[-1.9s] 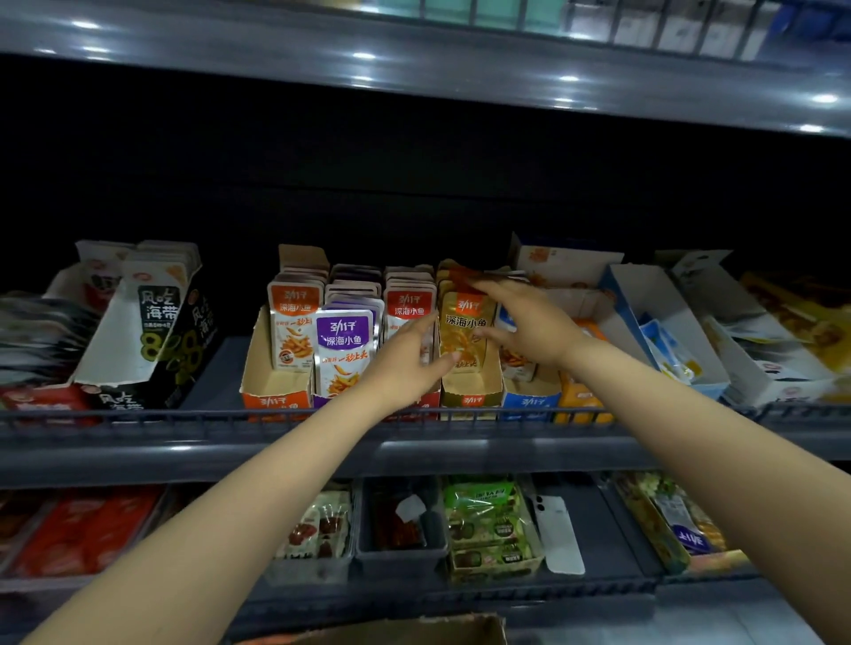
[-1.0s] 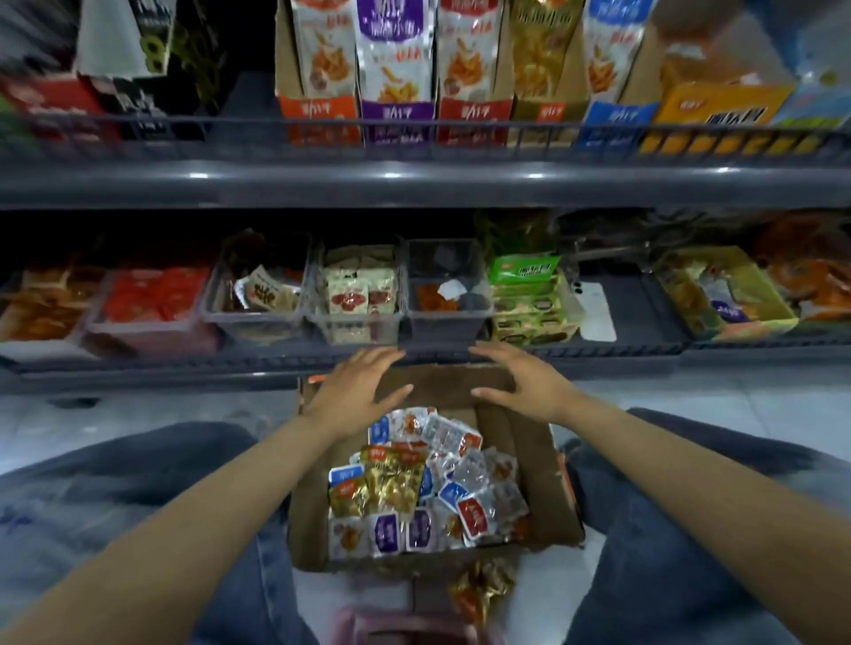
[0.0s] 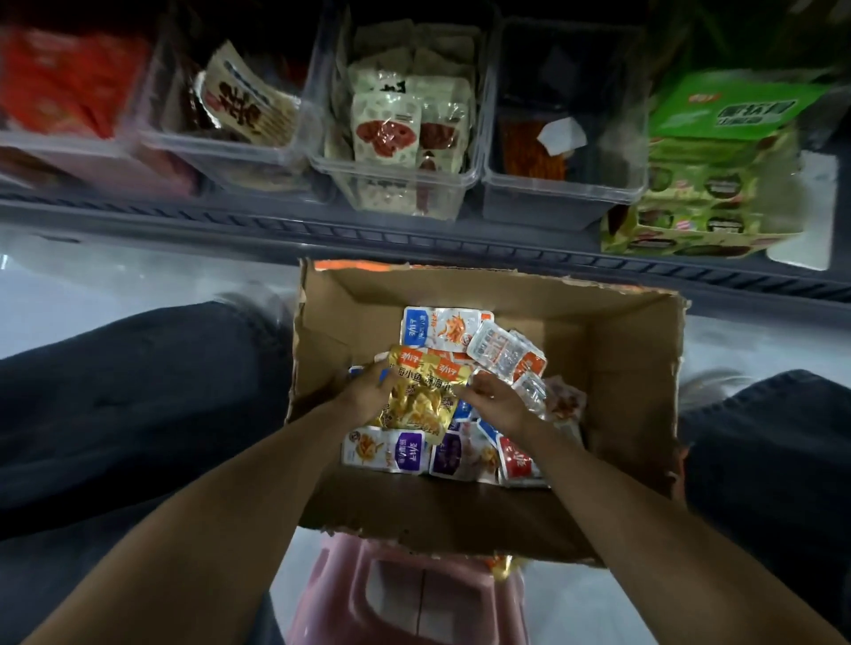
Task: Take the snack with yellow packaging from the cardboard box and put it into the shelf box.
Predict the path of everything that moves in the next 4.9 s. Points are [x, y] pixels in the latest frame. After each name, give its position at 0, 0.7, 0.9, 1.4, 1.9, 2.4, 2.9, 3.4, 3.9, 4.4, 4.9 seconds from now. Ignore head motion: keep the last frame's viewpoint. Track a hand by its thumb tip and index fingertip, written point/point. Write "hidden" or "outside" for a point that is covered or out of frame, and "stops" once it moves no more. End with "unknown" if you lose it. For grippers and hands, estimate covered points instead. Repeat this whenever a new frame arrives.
gold snack packet: [425, 394] [437, 403] [442, 398] [473, 390] [723, 285] hidden hidden hidden hidden hidden hidden
left hand: [394, 370]/[388, 364] [430, 401]/[429, 377] [431, 408]/[430, 380] [480, 399]/[475, 376] [634, 314]/[646, 304] unknown
right hand: [458, 392]/[466, 394] [432, 397]/[453, 376] [442, 396]/[453, 377] [487, 366]/[486, 335] [790, 244]/[850, 43] unknown

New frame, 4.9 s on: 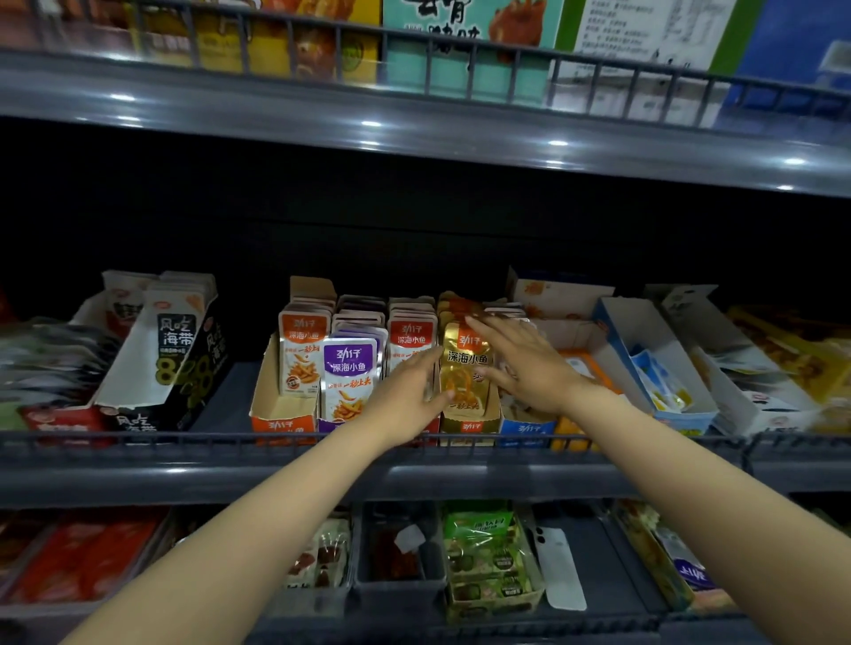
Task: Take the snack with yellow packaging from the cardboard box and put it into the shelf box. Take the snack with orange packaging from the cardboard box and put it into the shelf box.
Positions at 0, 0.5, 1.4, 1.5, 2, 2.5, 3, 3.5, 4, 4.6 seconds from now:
orange and white snack packets: outside outside outside outside outside outside outside outside outside [313, 623]
left hand: [460, 389]/[446, 335] [397, 550]/[387, 475] outside outside outside outside outside outside outside/[320, 639] outside/[325, 603]
right hand: [474, 366]/[469, 314] [460, 546]/[453, 475] outside outside outside outside outside outside outside [320, 599]/[345, 510]

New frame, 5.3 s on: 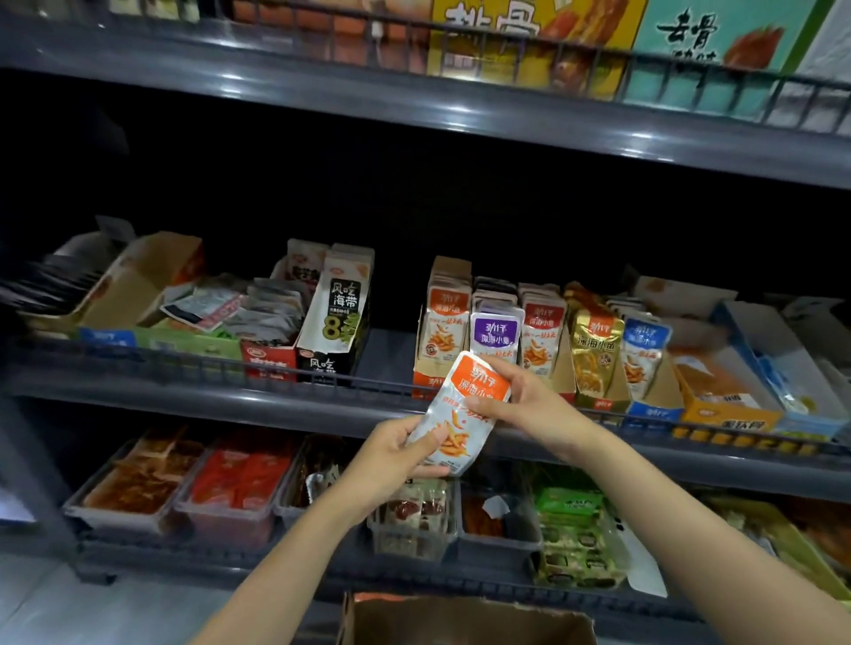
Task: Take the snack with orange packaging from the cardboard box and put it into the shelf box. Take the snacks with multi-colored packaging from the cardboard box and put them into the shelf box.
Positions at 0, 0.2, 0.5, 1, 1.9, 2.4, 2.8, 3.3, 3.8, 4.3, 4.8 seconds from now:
orange and white snack packets: [459, 414] [461, 368] [470, 298] [448, 311] [444, 325] stops
left hand: [447, 429]/[457, 428] [449, 380]/[458, 378] [428, 311]/[421, 291] [432, 327]/[430, 296] [430, 333]/[424, 301] [459, 365]/[439, 317] [474, 511]/[458, 447] [446, 637]/[425, 585] outside outside outside
right hand: [465, 403]/[461, 361] [470, 370]/[466, 322] [478, 300]/[479, 257] [448, 305]/[450, 292] [448, 312]/[443, 280] [506, 356]/[498, 303] [537, 519]/[525, 454] outside/[531, 612] outside outside outside

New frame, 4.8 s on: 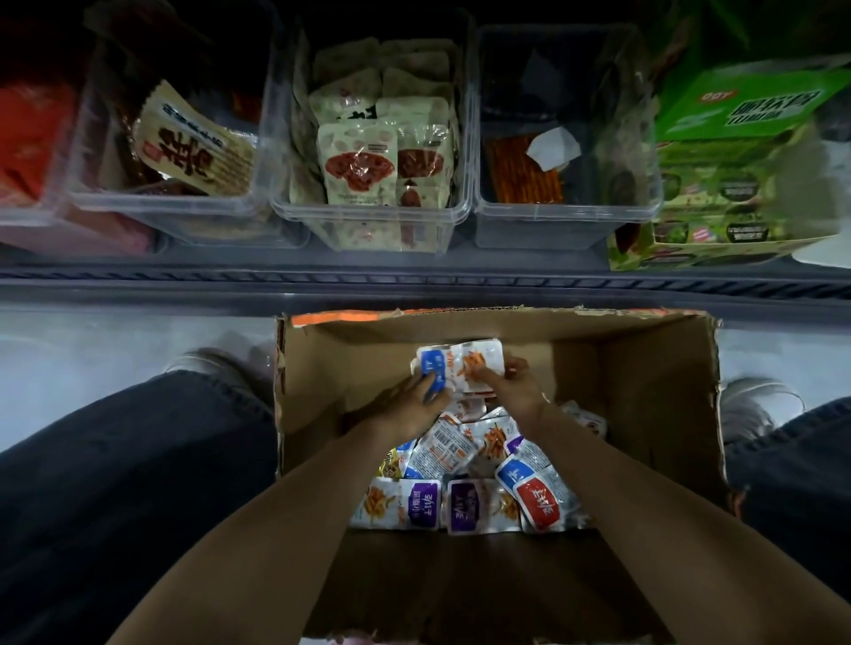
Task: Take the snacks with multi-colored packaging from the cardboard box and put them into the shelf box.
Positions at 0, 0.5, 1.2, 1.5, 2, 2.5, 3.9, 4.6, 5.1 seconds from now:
blue and white snack packet: [460, 368] [485, 401] [577, 447] [662, 259] hidden hidden hidden hidden hidden
orange and white snack packets: [465, 379] [461, 375] [503, 443] [361, 280] hidden hidden hidden hidden hidden
left hand: [451, 387]/[438, 367] [471, 394]/[448, 388] [568, 479]/[558, 430] unknown
right hand: [468, 369]/[478, 366] [497, 398]/[493, 394] [640, 369]/[578, 370] outside/[800, 220] unknown

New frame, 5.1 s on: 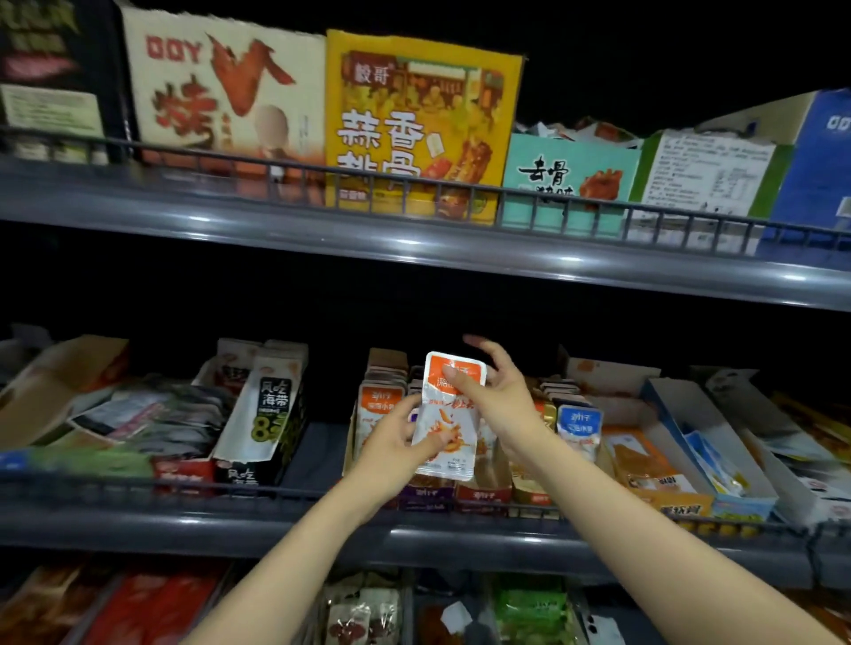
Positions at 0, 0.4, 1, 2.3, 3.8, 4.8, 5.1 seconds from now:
orange and white snack packets: [448, 415] [382, 405] [373, 394] [379, 427] stops
left hand: [454, 433]/[445, 401] [366, 418]/[381, 419] [338, 407]/[355, 399] [357, 442]/[356, 404] outside outside outside
right hand: [446, 370]/[462, 338] [400, 361]/[394, 342] [373, 379]/[370, 343] [370, 428]/[369, 377] outside outside outside

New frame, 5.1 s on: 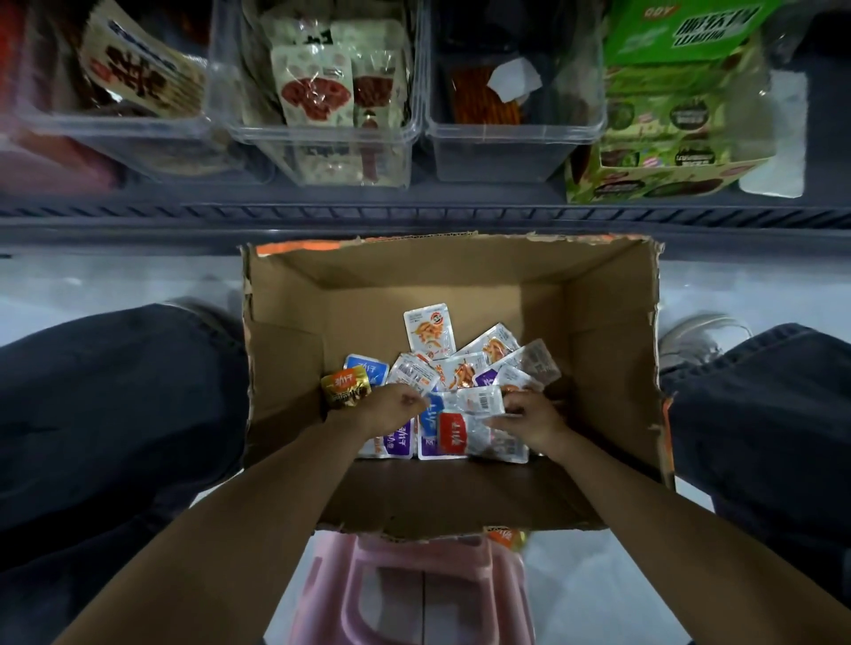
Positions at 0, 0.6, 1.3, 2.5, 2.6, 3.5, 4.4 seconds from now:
red and white snack packet: [479, 436] [464, 361] [471, 321] hidden hidden hidden hidden
blue and white snack packet: [461, 403] [432, 344] [258, 208] hidden hidden hidden hidden
left hand: [429, 398]/[423, 398] [446, 353]/[432, 352] [412, 151]/[410, 108] unknown
right hand: [488, 425]/[494, 421] [487, 348]/[487, 354] [490, 261]/[481, 186] unknown

